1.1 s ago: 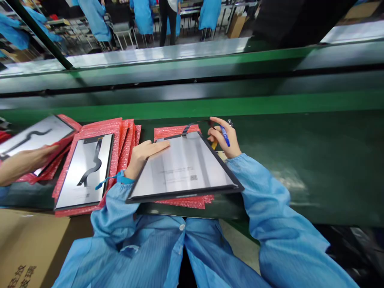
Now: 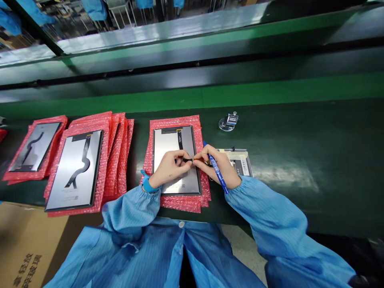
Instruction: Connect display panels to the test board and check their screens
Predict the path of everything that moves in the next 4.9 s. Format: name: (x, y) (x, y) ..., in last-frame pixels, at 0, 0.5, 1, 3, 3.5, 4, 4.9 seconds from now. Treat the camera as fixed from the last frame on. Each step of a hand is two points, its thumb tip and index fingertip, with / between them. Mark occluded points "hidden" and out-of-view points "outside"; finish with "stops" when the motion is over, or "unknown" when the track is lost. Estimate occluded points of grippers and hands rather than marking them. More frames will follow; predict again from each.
blue marker pen: (216, 168) (228, 160) (223, 160) hidden hidden (214, 186) (207, 166)
red bubble wrap sleeve: (177, 201) (176, 202) (178, 201) (60, 211) stops
orange test ribbon cable: (203, 162) (207, 155) (203, 155) (181, 162) stops
left hand: (191, 162)/(189, 165) (149, 157)/(149, 162) (150, 159)/(150, 163) (164, 150)/(169, 149) (162, 150)/(167, 149) (162, 155)/(167, 153) (166, 153)/(170, 152)
right hand: (191, 160)/(207, 161) (203, 149)/(217, 151) (200, 150)/(211, 152) unknown

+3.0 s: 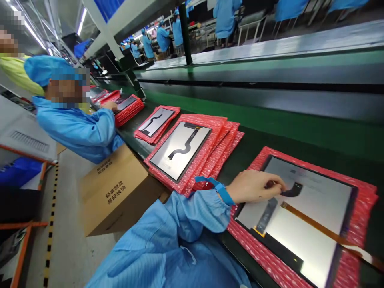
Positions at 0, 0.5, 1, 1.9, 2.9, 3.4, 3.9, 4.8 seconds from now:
orange test ribbon cable: (318, 226) (318, 226) (318, 226) (318, 226) (378, 255) (355, 242) (356, 240) outside
left hand: (279, 188)/(285, 191) (274, 186)/(279, 188) (271, 192)/(277, 193) (283, 194)/(287, 196) (367, 223)/(334, 230) (372, 231)/(341, 223) (354, 226)/(339, 225) (357, 240)/(340, 239)

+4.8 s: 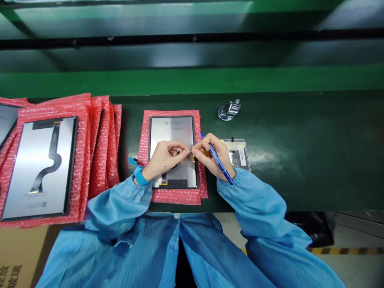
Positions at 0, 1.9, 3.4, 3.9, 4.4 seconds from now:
display panel with black ribbon cable: (173, 150) hidden (185, 140) (185, 142) (184, 143)
blue marker pen: (218, 160) (257, 166) (224, 146) (224, 147) (227, 148)
right hand: (189, 150)/(206, 152) (240, 151)/(234, 150) (201, 128)/(203, 117) (202, 128)/(206, 117) (211, 127)/(207, 117)

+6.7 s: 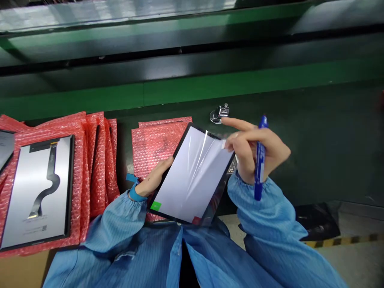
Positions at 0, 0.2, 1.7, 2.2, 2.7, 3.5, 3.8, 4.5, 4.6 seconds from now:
display panel with black ribbon cable: (192, 174) (191, 181) hidden (189, 174) (186, 168) (181, 158) (180, 159) (169, 142) (162, 119)
blue marker pen: hidden (260, 148) (234, 128) (233, 130) (249, 125) (249, 166) (245, 155) (232, 177) (231, 176)
clear protective film: hidden (198, 179) (160, 125) (155, 123) (195, 159) hidden hidden hidden hidden
left hand: (176, 154)/(184, 160) (183, 162)/(184, 174) unknown

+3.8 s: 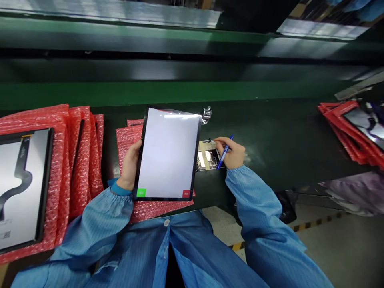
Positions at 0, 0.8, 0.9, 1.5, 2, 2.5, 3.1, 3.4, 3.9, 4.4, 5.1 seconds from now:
display panel with black ribbon cable: (169, 154) (158, 136) (153, 114) (154, 171) (158, 167) (158, 167) (158, 167) (158, 167) (158, 167) (158, 167) (136, 168)
blue marker pen: (225, 152) (214, 167) (214, 166) (191, 140) (176, 124) (200, 149) (192, 156) (192, 155) (194, 155) (195, 153) (205, 153)
red bubble wrap sleeve: (159, 208) (159, 208) (159, 208) (159, 208) (159, 208) (159, 208) (159, 208) (159, 208) (159, 208) (159, 208) (142, 229)
orange test ribbon cable: hidden hidden hidden (174, 147) (181, 144) (178, 147) (174, 152) (172, 148) (174, 146) (180, 147) (187, 146)
left hand: (143, 138)/(150, 141) (140, 144)/(145, 142) (144, 158)/(141, 154) (152, 151)/(154, 129) (155, 132)/(153, 117) (172, 149)/(167, 150) (171, 154)/(166, 158) (173, 152)/(168, 154) (175, 152)/(168, 154) (122, 167)/(120, 167) (115, 174)/(106, 165)
right hand: (218, 141)/(214, 140) (193, 156)/(191, 149) (183, 155)/(185, 152) (177, 141)/(178, 119) (169, 123)/(164, 109) (177, 146)/(186, 140) (173, 153)/(181, 149) (173, 150)/(182, 146) (171, 150)/(182, 146) (182, 148)/(185, 146) (183, 145)/(187, 142)

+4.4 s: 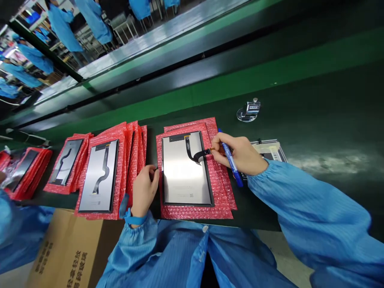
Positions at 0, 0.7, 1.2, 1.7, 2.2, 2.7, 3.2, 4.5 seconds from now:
display panel with black ribbon cable: (187, 170) (167, 171) (94, 177) (99, 168) stops
blue marker pen: (230, 159) (243, 159) (236, 161) (227, 161) (219, 187) (213, 183) (239, 169) (227, 164)
red bubble wrap sleeve: (188, 212) (170, 226) (97, 218) (96, 211) stops
orange test ribbon cable: (214, 151) (221, 150) (214, 151) (208, 153) (207, 164) (207, 164) (208, 163) (203, 159)
left hand: (159, 169)/(158, 169) (151, 175)/(146, 166) (82, 176)/(75, 182) unknown
right hand: (213, 152)/(217, 151) (214, 149)/(218, 146) (209, 153)/(213, 151) (203, 155)/(208, 150) (184, 176)/(194, 181) (188, 178)/(197, 185) (216, 158)/(222, 160) (198, 156)/(215, 158)

